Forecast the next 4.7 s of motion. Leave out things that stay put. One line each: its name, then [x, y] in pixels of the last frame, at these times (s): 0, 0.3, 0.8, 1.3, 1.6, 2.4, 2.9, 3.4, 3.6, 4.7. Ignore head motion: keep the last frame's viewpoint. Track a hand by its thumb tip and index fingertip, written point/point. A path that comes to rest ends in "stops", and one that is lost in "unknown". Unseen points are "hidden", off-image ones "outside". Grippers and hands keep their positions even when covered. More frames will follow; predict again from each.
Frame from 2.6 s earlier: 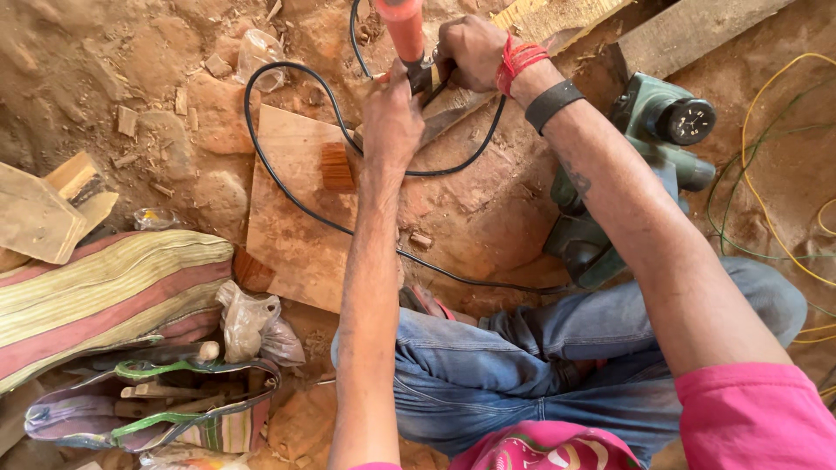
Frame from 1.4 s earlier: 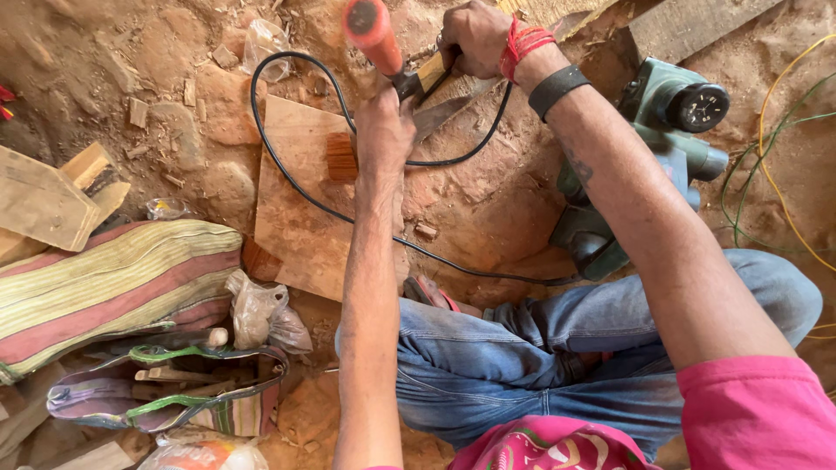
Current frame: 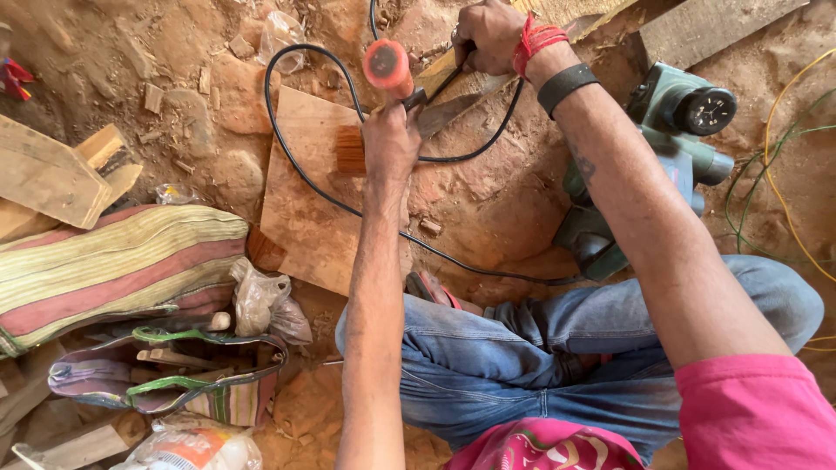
chisel with orange handle: [398, 86] [394, 91] [391, 82] [367, 44] [460, 130] [482, 185] [484, 178] [476, 204] [453, 223] [445, 235]
black power cord of the planer: [308, 47] [307, 46] [301, 46] [293, 56] [292, 91] [294, 138] [298, 137] [313, 120] [321, 123] [323, 138]
left hand: [416, 100]/[411, 87] [412, 108]/[410, 97] [413, 102]/[402, 91] [419, 96]/[417, 77] [516, 192]/[518, 184] [548, 243]/[552, 241] [556, 242]/[559, 228] [557, 254]/[538, 251] [528, 271]/[509, 260] [508, 282]/[510, 258]
right hand: [460, 65]/[452, 58] [462, 64]/[450, 58] [443, 81]/[451, 68] [500, 115]/[497, 103] [534, 184]/[535, 175] [567, 243]/[578, 232] [579, 249]/[580, 235] [637, 202]/[617, 201] [666, 210]/[642, 203] [614, 242]/[580, 225]

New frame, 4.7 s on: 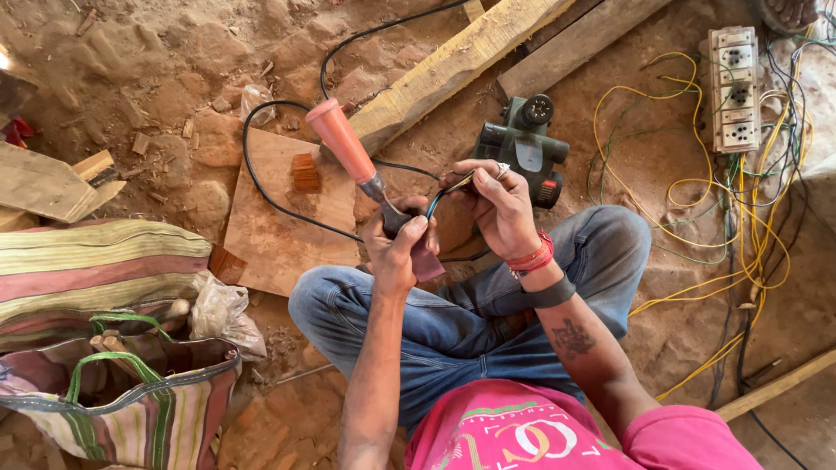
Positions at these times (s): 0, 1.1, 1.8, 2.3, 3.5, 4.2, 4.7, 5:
chisel with orange handle: [370, 184] [383, 181] [379, 183] [377, 184] [404, 189] [295, 202] [290, 237] [278, 237]
left hand: [420, 219]/[419, 202] [424, 215]/[428, 199] [429, 218]/[425, 200] [432, 222]/[422, 200] [445, 220]/[442, 199] [320, 188]/[318, 184] [308, 211]/[302, 222] [311, 213]/[277, 229]
right hand: [481, 172]/[460, 168] [458, 191]/[456, 184] [461, 195]/[456, 190] [461, 194]/[455, 188] [457, 203]/[456, 199] [477, 186]/[469, 181] [495, 175]/[489, 170] [502, 174]/[493, 176]

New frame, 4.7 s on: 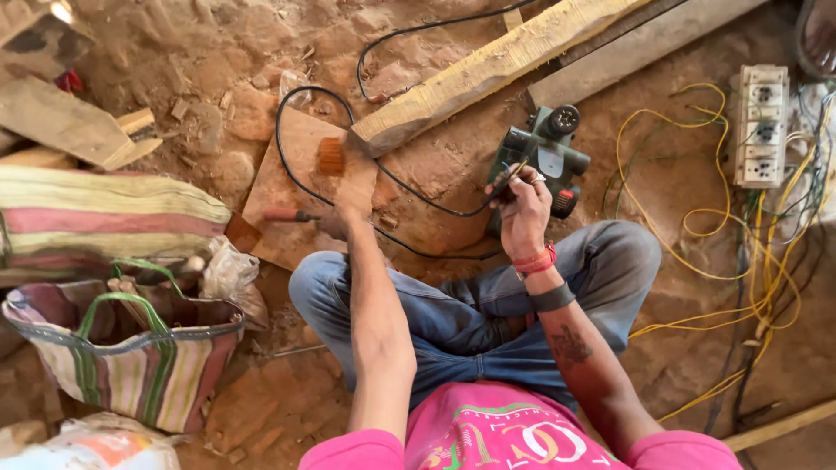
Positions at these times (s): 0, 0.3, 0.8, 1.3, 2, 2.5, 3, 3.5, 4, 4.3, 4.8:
chisel with orange handle: [307, 217] [297, 215] [304, 204] [304, 204] [304, 204] [304, 204] [304, 204] [304, 204] [304, 204] [299, 200] [246, 130]
short green-yellow wire piece: hidden hidden hidden hidden [444, 166] [469, 140] hidden hidden hidden hidden [422, 85]
left hand: [329, 193]/[321, 204] [332, 195]/[298, 206] [480, 198]/[471, 186] [448, 173]/[463, 183] [424, 202]/[436, 222] [408, 229]/[421, 248] [349, 148]/[372, 156] [401, 127]/[406, 124] [333, 121]/[324, 126] [296, 176]/[286, 190] [260, 116]/[218, 102]
right hand: [516, 177]/[510, 172] [522, 178]/[513, 179] [490, 191]/[486, 190] [500, 171]/[494, 172] [450, 130]/[445, 126] [478, 118]/[465, 118] [441, 177]/[437, 169] [428, 93]/[429, 88] [428, 94]/[433, 94] [426, 97]/[432, 93] [424, 102]/[430, 96]

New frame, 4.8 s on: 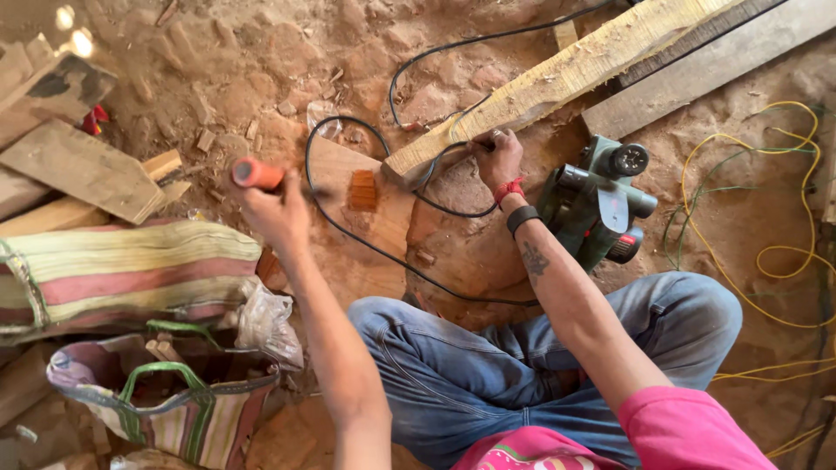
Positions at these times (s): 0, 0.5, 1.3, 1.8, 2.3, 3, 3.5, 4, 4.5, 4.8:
chisel with orange handle: [277, 179] [399, 123] [428, 122] [450, 107] [437, 96] [474, 111] [405, 170] [347, 221] [337, 289] [339, 287]
short green-yellow wire piece: [462, 112] [469, 108] [471, 108] [480, 102] hidden hidden [472, 113] stops
left hand: [291, 164]/[248, 153] [413, 113]/[381, 101] [444, 106]/[416, 90] [473, 105]/[449, 81] [454, 111]/[447, 85] [520, 17]/outside [482, 92]/[457, 52] [356, 232]/[343, 218] [372, 323]/[364, 318] [322, 263]/[313, 260]
right hand: [466, 133]/[472, 127] [463, 136]/[474, 133] [461, 135]/[472, 133] [462, 137]/[472, 133] [417, 116]/[423, 72] [444, 109]/[446, 82] [479, 164]/[487, 146] [502, 193]/[488, 188] [496, 210]/[485, 202] [493, 222]/[484, 211]

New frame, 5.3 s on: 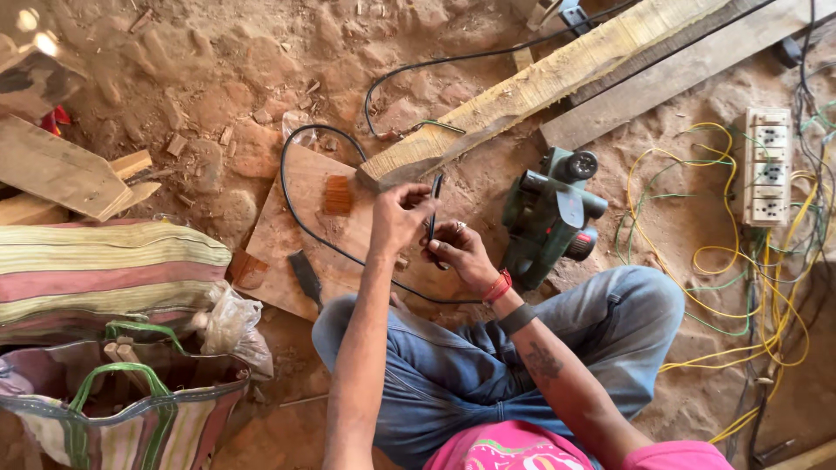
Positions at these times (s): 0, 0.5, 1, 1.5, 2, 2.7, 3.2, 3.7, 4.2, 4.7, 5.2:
long black supply cable: [477, 54] [477, 54] [477, 54] [477, 54] [498, 52] [494, 74] [486, 79] [540, 46] [537, 63] [541, 79] [575, 97]
left hand: [436, 201]/[429, 191] [420, 188]/[411, 180] [426, 195]/[420, 191] [373, 183]/[372, 183] [377, 177]/[376, 176] [419, 208]/[403, 214] [403, 178]/[385, 155] [446, 166]/[448, 175] [358, 146]/[360, 142] [470, 243]/[466, 217] [468, 251]/[472, 242]
right hand: [433, 241]/[428, 233] [423, 216]/[421, 206] [425, 231]/[421, 222] [412, 139]/[413, 133] [383, 119]/[385, 117] [432, 161]/[431, 175] [432, 165]/[425, 161] [454, 182]/[445, 176] [463, 224]/[465, 233] [495, 243]/[488, 246] [495, 251]/[489, 256]

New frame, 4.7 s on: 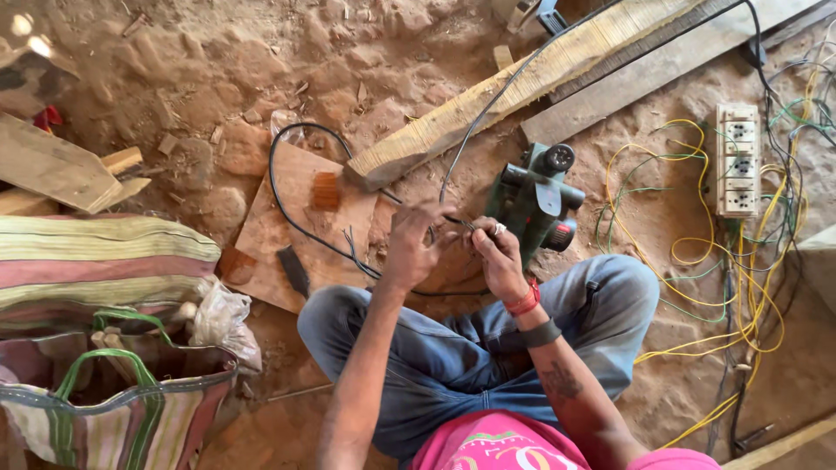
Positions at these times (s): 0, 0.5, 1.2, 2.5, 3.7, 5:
long black supply cable: [516, 73] [549, 90] [589, 101] [604, 88] [639, 108] [568, 118]
left hand: [451, 231]/[446, 205] [449, 238]/[452, 228] [440, 223]/[446, 208] [521, 252]/[487, 232] [461, 393]/[448, 385] [447, 238]/[449, 237]
right hand: [476, 232]/[469, 234] [475, 237]/[469, 243] [447, 234]/[441, 227] [514, 243]/[509, 234] [590, 344]/[598, 366] [478, 239]/[473, 215]

